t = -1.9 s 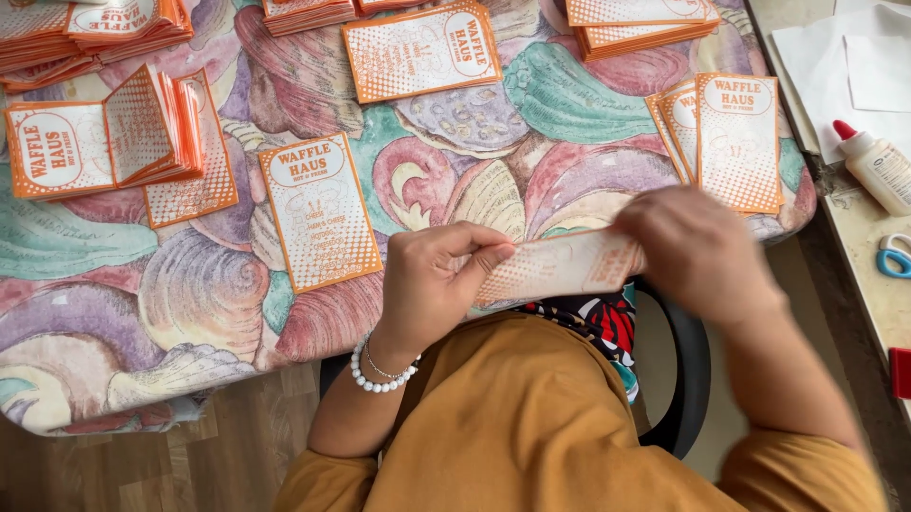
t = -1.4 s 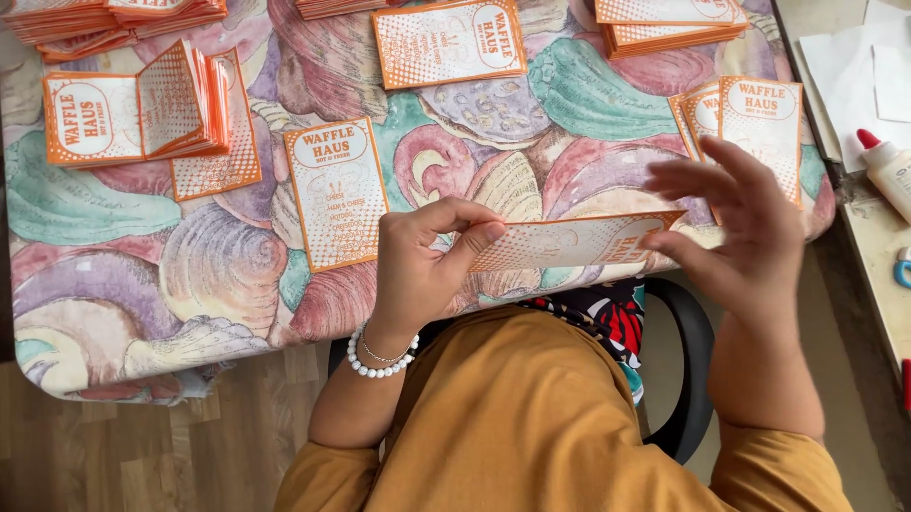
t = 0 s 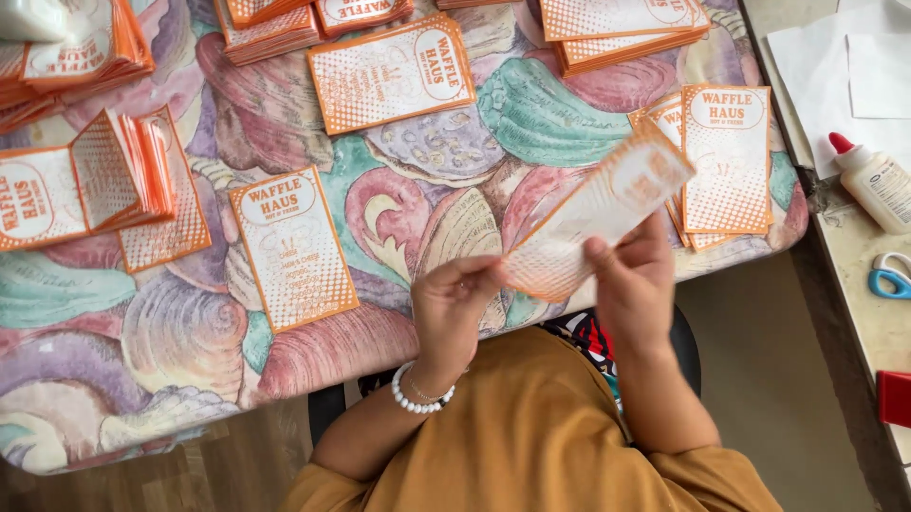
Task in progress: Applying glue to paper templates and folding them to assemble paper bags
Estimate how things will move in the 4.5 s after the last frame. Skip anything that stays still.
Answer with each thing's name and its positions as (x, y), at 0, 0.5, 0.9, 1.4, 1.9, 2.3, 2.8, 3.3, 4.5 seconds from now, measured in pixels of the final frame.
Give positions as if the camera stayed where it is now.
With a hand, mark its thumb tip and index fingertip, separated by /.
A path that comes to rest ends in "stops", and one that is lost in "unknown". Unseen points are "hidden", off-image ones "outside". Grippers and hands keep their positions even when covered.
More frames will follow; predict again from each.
orange and white Waffle Haus paper bag: (598, 213) (747, 152) stops
orange and white Waffle Haus paper bag template: (293, 250) (293, 250) (303, 245) (311, 243) (534, 226) (537, 244) (556, 189) (554, 202) (543, 187)
white glue bottle with red cap: (880, 185) (880, 185) (880, 185) (880, 185) (880, 185) (880, 185) (880, 185) (880, 185) (848, 244)
left hand: (501, 278)/(490, 256) (366, 322)/(327, 288) (332, 315)/(333, 297) (356, 302)/(350, 281) (510, 254)/(479, 224) (472, 258)/(410, 217) (478, 292)/(495, 232) (500, 261)/(522, 253) (524, 252)/(550, 212)
right hand: (598, 241)/(630, 197) (773, 158)/(871, 79) (700, 188)/(737, 151) (551, 261)/(560, 214) (527, 320)/(551, 286) (508, 351)/(507, 310) (577, 259)/(570, 247) (801, 207)/(799, 166) (909, 248)/(905, 202)

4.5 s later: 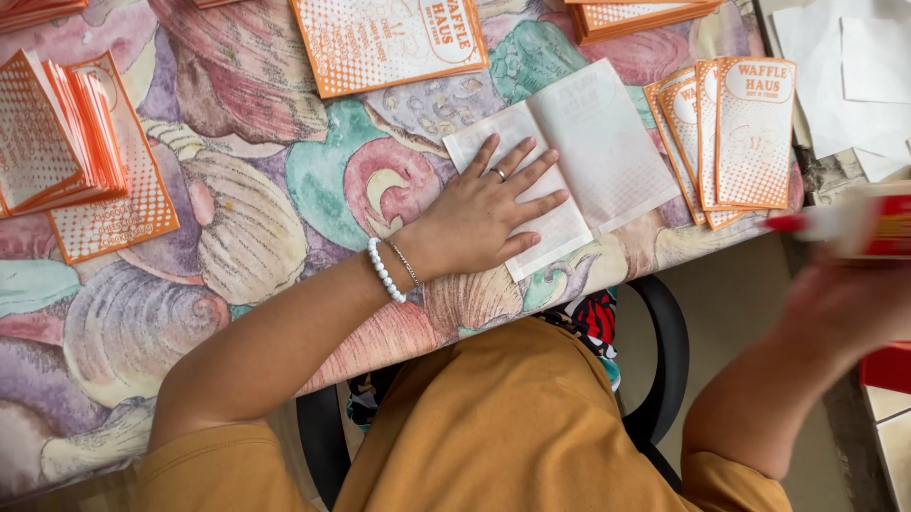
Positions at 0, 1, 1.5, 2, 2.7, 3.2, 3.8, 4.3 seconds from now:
orange and white Waffle Haus paper bag template: (561, 168) (556, 160) (554, 162) (555, 163) (552, 163) (551, 163) (521, 191) (513, 174)
white glue bottle with red cap: (868, 228) (585, 266) (564, 283) (596, 266) (627, 252) (656, 237) (740, 257) (753, 245)
left hand: (541, 238)/(567, 195) (516, 267)/(561, 192) (513, 267)/(561, 192) (513, 267)/(561, 192) (515, 267)/(560, 191) (513, 267)/(559, 190) (521, 254)/(541, 184) (532, 235)/(554, 203)
right hand: outside (583, 249)/(622, 253) (558, 270)/(601, 263) (599, 255)/(668, 263) (633, 234)/(696, 233) (667, 218)/(721, 220) (791, 252)/(823, 259) (781, 232)/(819, 222)

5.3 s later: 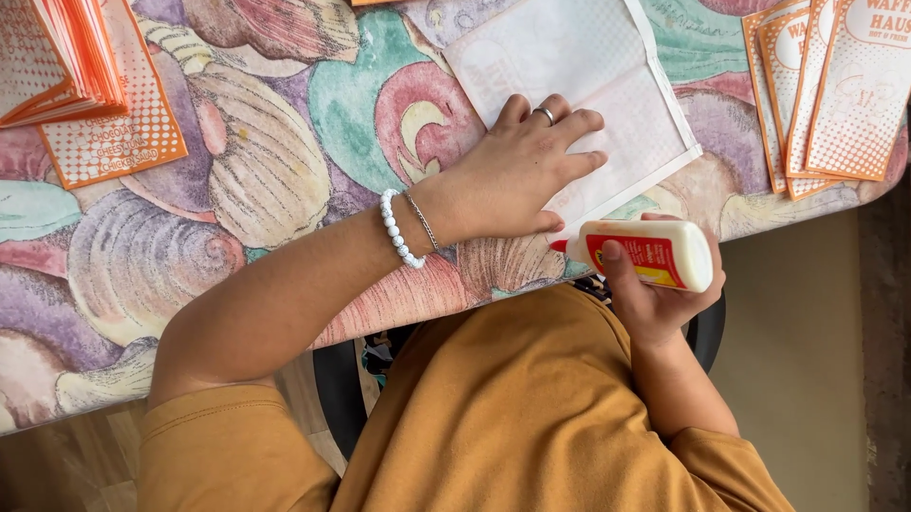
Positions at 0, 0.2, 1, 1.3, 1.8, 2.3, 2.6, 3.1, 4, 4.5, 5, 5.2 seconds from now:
orange and white Waffle Haus paper bag template: (569, 97) (569, 98) (571, 99) (571, 99) (571, 100) (568, 99) (567, 101) (567, 103) (569, 117) (578, 120) (596, 204) (591, 209)
white glue bottle with red cap: (641, 253) (676, 235) (704, 228) (755, 203) (782, 186) (803, 172) (782, 187) (894, 183) outside outside outside outside
left hand: (554, 223)/(599, 160) (554, 229)/(596, 160) (550, 229)/(595, 160) (551, 232)/(598, 160) (550, 231)/(596, 161) (549, 228)/(596, 159) (549, 231)/(596, 160) (543, 229)/(593, 165) (521, 135)/(521, 56) (516, 133)/(543, 17) (627, 143)/(624, 76) (624, 177)/(640, 70)
right hand: (609, 246)/(699, 231) (650, 218)/(721, 211) (679, 213)/(774, 212) (737, 185)/(819, 195) (767, 162)/(822, 171) (792, 145)/(857, 150) (768, 169)/(834, 186) outside/(905, 182) outside/(907, 241) outside outside (909, 224)/outside

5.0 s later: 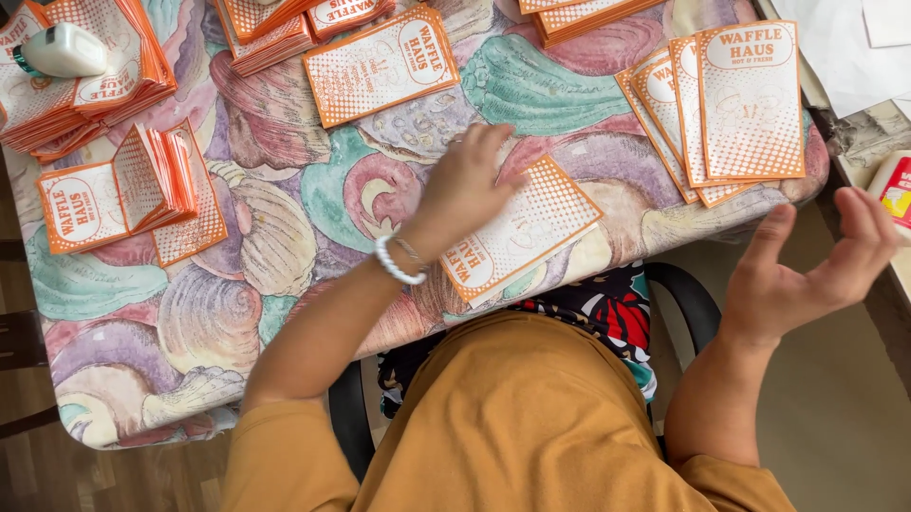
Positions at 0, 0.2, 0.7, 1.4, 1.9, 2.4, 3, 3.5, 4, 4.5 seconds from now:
orange and white Waffle Haus paper bag template: (518, 232) (525, 239) (555, 125) (538, 157) (509, 167) (525, 176) (540, 191) (611, 174) (618, 165) (620, 164)
left hand: (526, 180)/(514, 133) (547, 209)/(532, 127) (526, 100)/(506, 98) (471, 122)/(470, 115) (474, 125)/(470, 119) (498, 137)/(493, 141) (535, 166)/(527, 117) (494, 138)/(494, 127) (484, 128)/(480, 119) (489, 133)/(485, 122)
right hand: (798, 203)/(840, 194) (742, 201)/(779, 187) (589, 145)/(694, 7) (649, 130)/(778, 55) (580, 130)/(624, 66) (593, 108)/(608, 118) (565, 182)/(610, 48) (729, 135)/(859, 64) (777, 130)/outside (784, 116)/(896, 58)

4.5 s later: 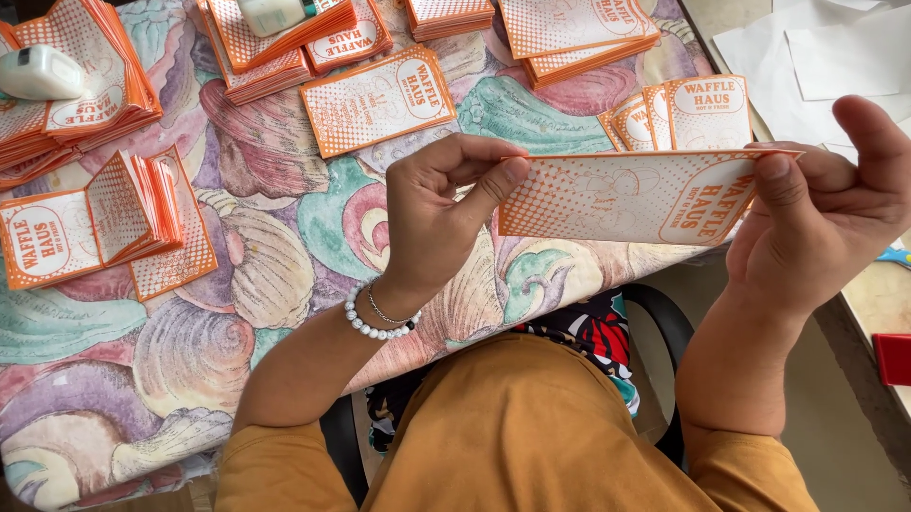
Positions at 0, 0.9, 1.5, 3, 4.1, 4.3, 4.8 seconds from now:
orange and white Waffle Haus paper bag template: (633, 195) (495, 213) (503, 209) (726, 126) (737, 94) (733, 95) (643, 14)
bunch of finished Waffle Haus paper bags: (666, 125) (666, 125) (666, 125) (719, 127) (732, 84) (728, 84) (643, 21)
left hand: (523, 166)/(518, 157) (477, 264)/(469, 219) (468, 264)/(466, 213) (677, 144)/(685, 120) (688, 124)/(670, 73) (677, 120)/(668, 95) (639, 16)/outside
right hand: (766, 155)/(851, 110) (499, 211)/(493, 177) (587, 173)/(579, 152) (733, 135)/(780, 95) (704, 125)/(725, 74) (703, 128)/(718, 95) (694, 30)/outside

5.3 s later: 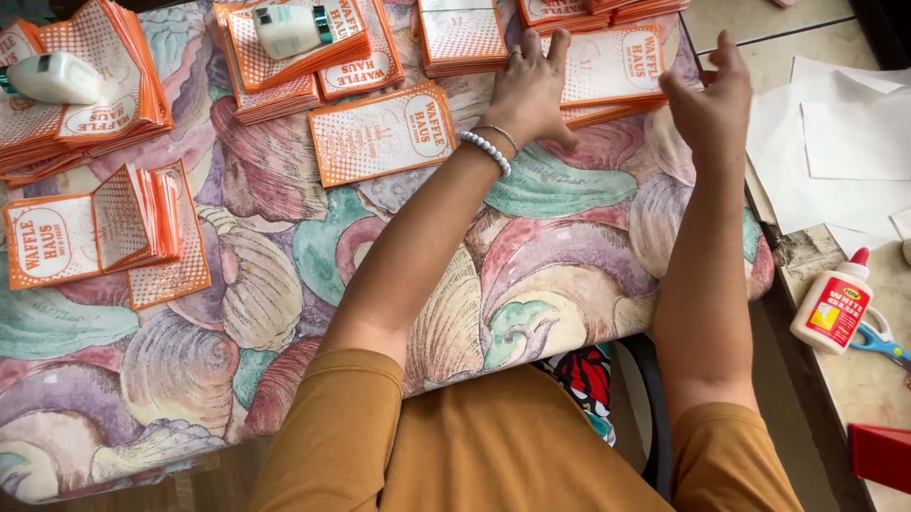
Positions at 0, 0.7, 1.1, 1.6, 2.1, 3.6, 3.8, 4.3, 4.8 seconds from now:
small stack of folded Waffle Haus bag templates: (383, 135) (383, 135) (383, 135) (388, 132) (388, 147) (461, 213) (468, 212) (480, 220) (479, 219)
orange and white Waffle Haus paper bag template: hidden hidden hidden hidden hidden (317, 279) (319, 268) (281, 266) (281, 271)
left hand: (576, 153)/(563, 31) (559, 135)/(568, 16) (572, 130)/(575, 16) (395, 190)/(380, 91) (388, 194)/(377, 92) (350, 272)/(310, 225) (427, 299)/(444, 247) (373, 297)/(388, 249) (373, 293)/(380, 239)
right hand: (663, 77)/(723, 34) (647, 116)/(697, 33) (644, 113)/(688, 35) (564, 116)/(579, 63) (524, 171)/(532, 124) (492, 217)/(500, 195) (500, 210)/(506, 189) (537, 222)/(566, 169) (518, 244)/(514, 192)

